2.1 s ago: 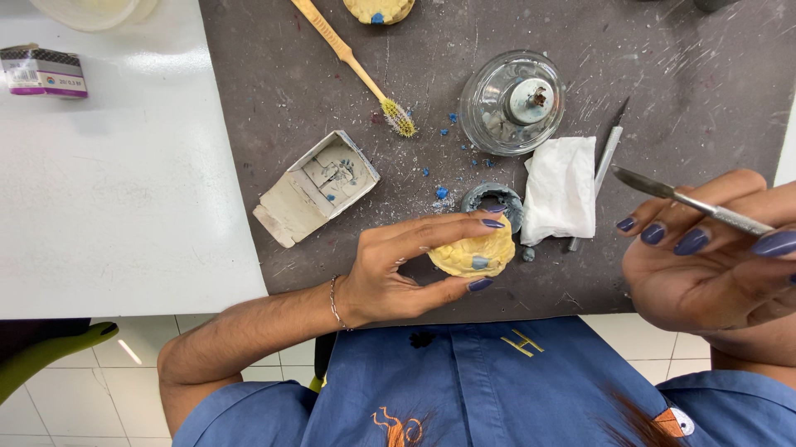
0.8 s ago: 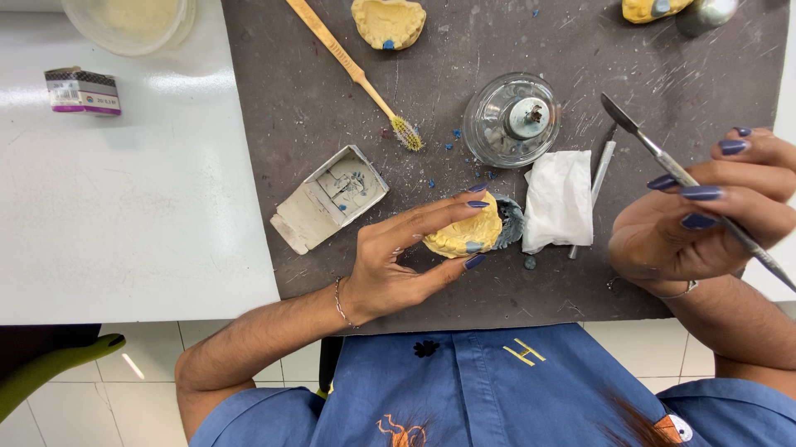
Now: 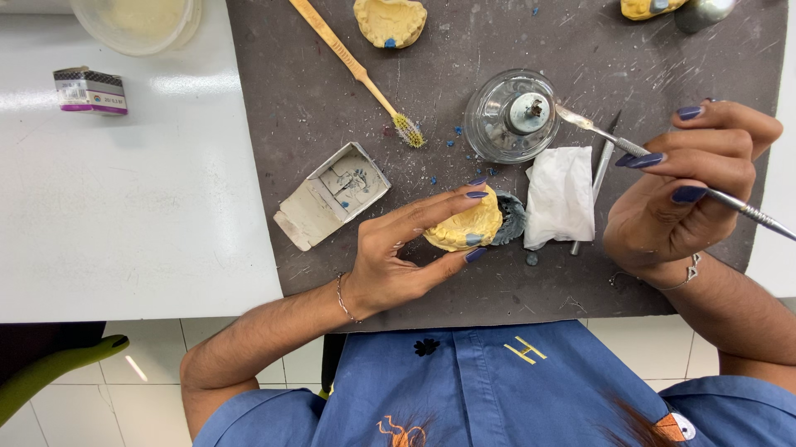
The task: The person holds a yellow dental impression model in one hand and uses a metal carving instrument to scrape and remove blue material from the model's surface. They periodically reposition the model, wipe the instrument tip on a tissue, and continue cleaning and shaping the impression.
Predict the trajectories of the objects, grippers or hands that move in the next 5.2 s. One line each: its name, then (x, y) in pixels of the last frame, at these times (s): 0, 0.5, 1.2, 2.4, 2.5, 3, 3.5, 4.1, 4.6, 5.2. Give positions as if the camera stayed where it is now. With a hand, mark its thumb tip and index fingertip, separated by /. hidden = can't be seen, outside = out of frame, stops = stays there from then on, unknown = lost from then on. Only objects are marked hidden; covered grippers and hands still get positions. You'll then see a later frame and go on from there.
yellow dental model with gray-blue wax: (465, 222) (459, 222) (456, 223) (465, 234) (467, 235) (472, 238) (492, 267) (493, 272) stops
double-ended metal wax carver: (687, 183) (689, 166) (595, 120) (693, 125) (686, 125) (677, 146) (651, 217) (653, 230) stops
left hand: (465, 257)/(471, 199) (460, 257)/(468, 199) (458, 257)/(463, 201) (464, 266)/(475, 214) (464, 269)/(476, 214) (470, 274)/(482, 223) (488, 293)/(504, 246) (485, 299)/(498, 250) stops
right hand: (674, 186)/(652, 166) (693, 168)/(672, 152) (568, 125)/(560, 153) (672, 129)/(673, 118) (660, 130)/(665, 116) (652, 147)/(652, 126) (626, 238)/(598, 226) (607, 248)/(599, 234) stops

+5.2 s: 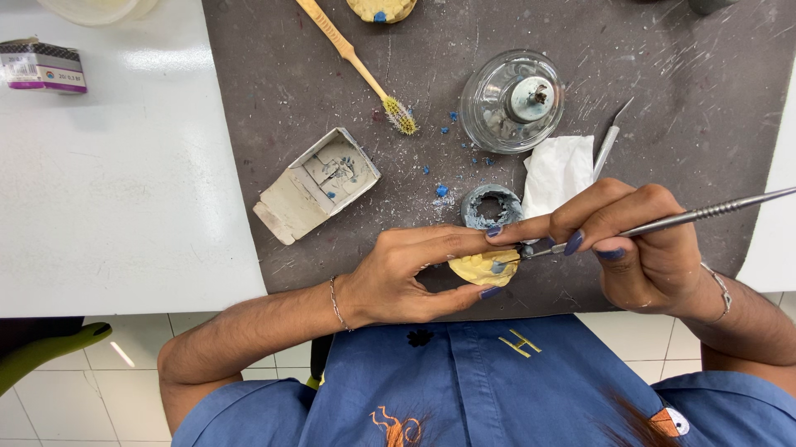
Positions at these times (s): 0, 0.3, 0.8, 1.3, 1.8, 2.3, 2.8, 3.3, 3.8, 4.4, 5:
yellow dental model with gray-blue wax: (484, 264) (484, 266) (484, 266) (485, 267) (485, 268) (484, 268) (484, 268) (484, 269) (485, 270) (480, 265) (473, 281)
double-ended metal wax carver: (648, 227) (650, 230) (651, 233) (655, 230) (655, 229) (651, 230) (646, 231) (650, 231) (649, 234) (761, 254) (614, 316)
left hand: (478, 292)/(492, 243) (477, 295)/(492, 243) (476, 295)/(490, 243) (477, 294)/(492, 242) (478, 298)/(493, 244) (480, 297)/(493, 243) (479, 298)/(496, 245) (478, 300)/(493, 245) (479, 300)/(495, 246) (473, 294)/(493, 239) (473, 311)/(484, 260)
right hand: (599, 241)/(592, 230) (605, 246)/(594, 231) (608, 246)/(595, 233) (611, 246)/(600, 233) (610, 247)/(599, 231) (605, 245)/(595, 232) (601, 247)/(588, 234) (607, 246)/(596, 235) (604, 245)/(593, 236) outside/(766, 248) (538, 317)/(576, 298)

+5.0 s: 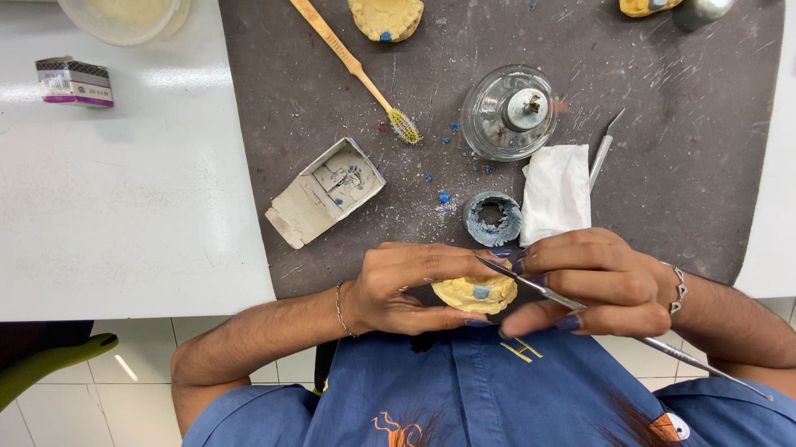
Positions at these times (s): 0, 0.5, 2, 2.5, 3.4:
yellow dental model with gray-blue wax: (475, 289) (481, 287) (484, 272) (473, 244) (480, 245)
double-ended metal wax carver: (616, 324) (623, 313) (657, 224) (653, 252) (615, 262)
left hand: (476, 320)/(486, 268) (484, 317)/(492, 264) (473, 298)/(486, 238) (461, 278)/(471, 221) (458, 271)/(481, 201)
right hand: (540, 325)/(578, 307) (540, 295)/(593, 301) (623, 247)/(614, 226) (625, 257)/(614, 241) (564, 246)/(592, 237)

